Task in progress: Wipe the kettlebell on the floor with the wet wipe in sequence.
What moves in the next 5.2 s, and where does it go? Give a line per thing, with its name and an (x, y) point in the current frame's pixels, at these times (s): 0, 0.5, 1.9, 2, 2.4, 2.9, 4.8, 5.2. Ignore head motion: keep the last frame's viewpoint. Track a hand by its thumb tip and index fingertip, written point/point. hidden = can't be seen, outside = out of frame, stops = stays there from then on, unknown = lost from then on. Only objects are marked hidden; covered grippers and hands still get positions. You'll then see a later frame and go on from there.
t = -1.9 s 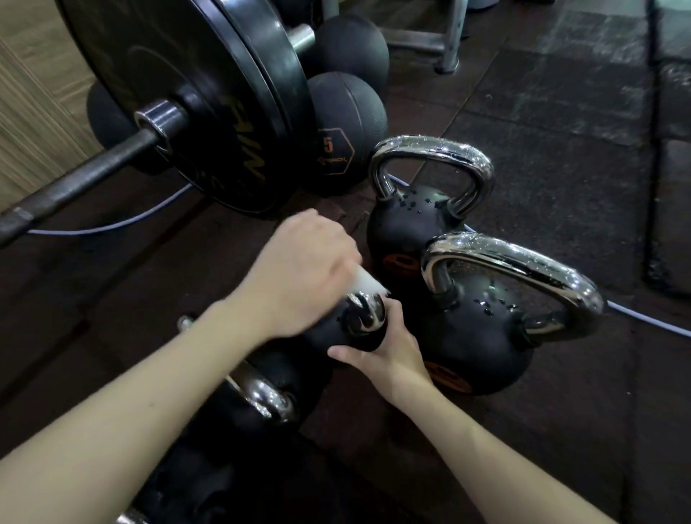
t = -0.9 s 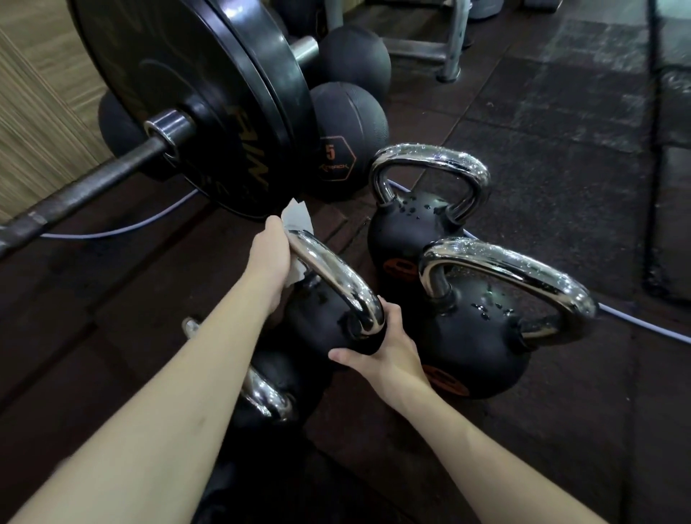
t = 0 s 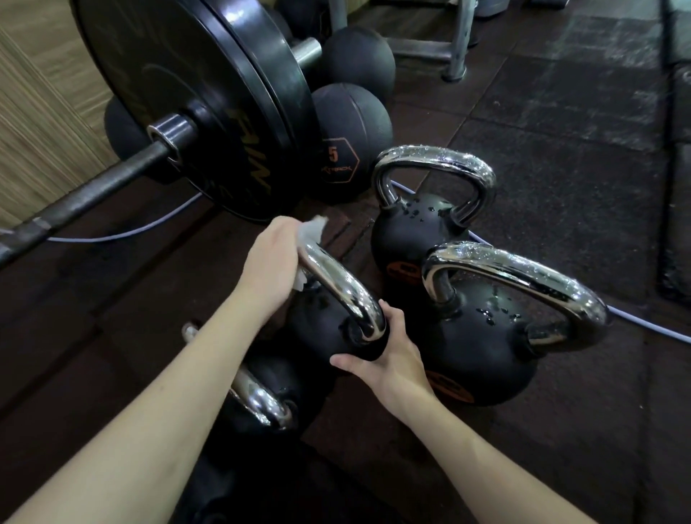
white wet wipe: (309, 238) (356, 279) (333, 243) (336, 217) (529, 271) (606, 328) (439, 245) (460, 247)
left hand: (299, 235)/(317, 250) (335, 257)/(335, 271) (313, 218)/(324, 242) (316, 191)/(324, 219) (515, 243)/(504, 251) (590, 308)/(573, 295) (546, 285)/(520, 302) (557, 264)/(537, 284)
right hand: (330, 363)/(375, 302) (332, 361)/(376, 302) (425, 425)/(430, 400) (493, 434)/(526, 432) (500, 403)/(523, 329) (490, 386)/(513, 326) (491, 411)/(504, 344) (492, 390)/(511, 321)

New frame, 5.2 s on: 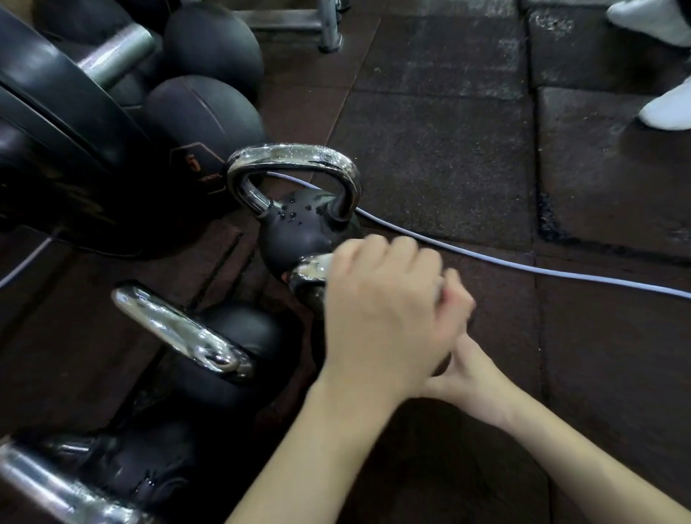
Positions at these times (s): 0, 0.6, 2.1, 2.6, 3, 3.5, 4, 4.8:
white wet wipe: (315, 263) (352, 258) (367, 254) (279, 281) (375, 281) (288, 211) (278, 146) (359, 180)
left hand: (412, 262)/(400, 285) (345, 244)/(346, 270) (348, 246)/(345, 279) (387, 253)/(379, 274) (463, 310)/(452, 297) (274, 207)/(309, 206) (273, 119)/(284, 158) (331, 177)/(325, 184)

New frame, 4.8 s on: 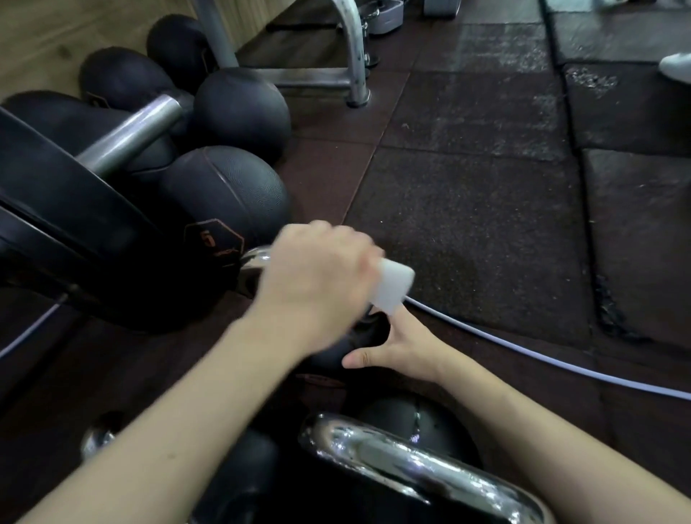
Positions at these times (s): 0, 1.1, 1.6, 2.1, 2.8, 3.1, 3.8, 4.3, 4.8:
white wet wipe: (391, 284) (337, 239) (313, 250) (334, 247) (278, 240) (383, 269) (336, 245) (274, 238) (330, 237)
left hand: (359, 280)/(350, 286) (386, 285)/(379, 293) (282, 240)/(292, 257) (303, 233)/(305, 254) (256, 237)/(281, 257) (369, 269)/(351, 267) (315, 248)/(312, 263) (246, 236)/(272, 256) (390, 289)/(377, 284)
right hand: (349, 362)/(355, 305) (344, 359)/(353, 302) (346, 360)/(361, 301) (346, 359)/(357, 289) stops

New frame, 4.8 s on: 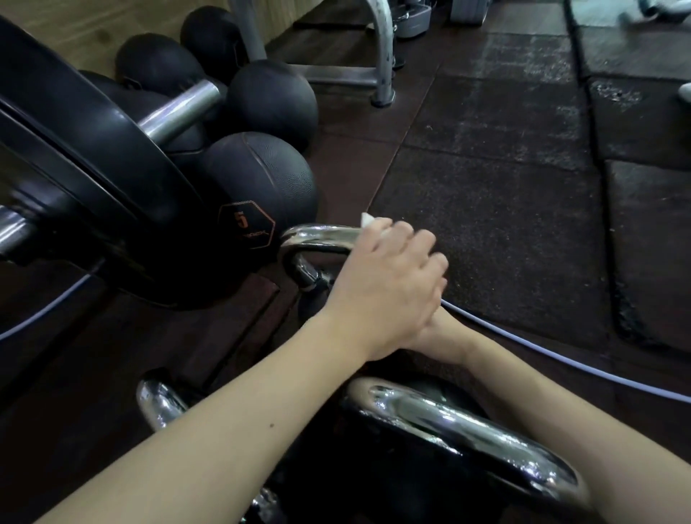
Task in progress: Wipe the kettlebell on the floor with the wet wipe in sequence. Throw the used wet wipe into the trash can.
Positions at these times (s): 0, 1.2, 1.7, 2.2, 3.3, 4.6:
white wet wipe: (369, 221) outside hidden hidden hidden hidden
right hand: (373, 340)/(380, 280) outside/(14, 379) unknown

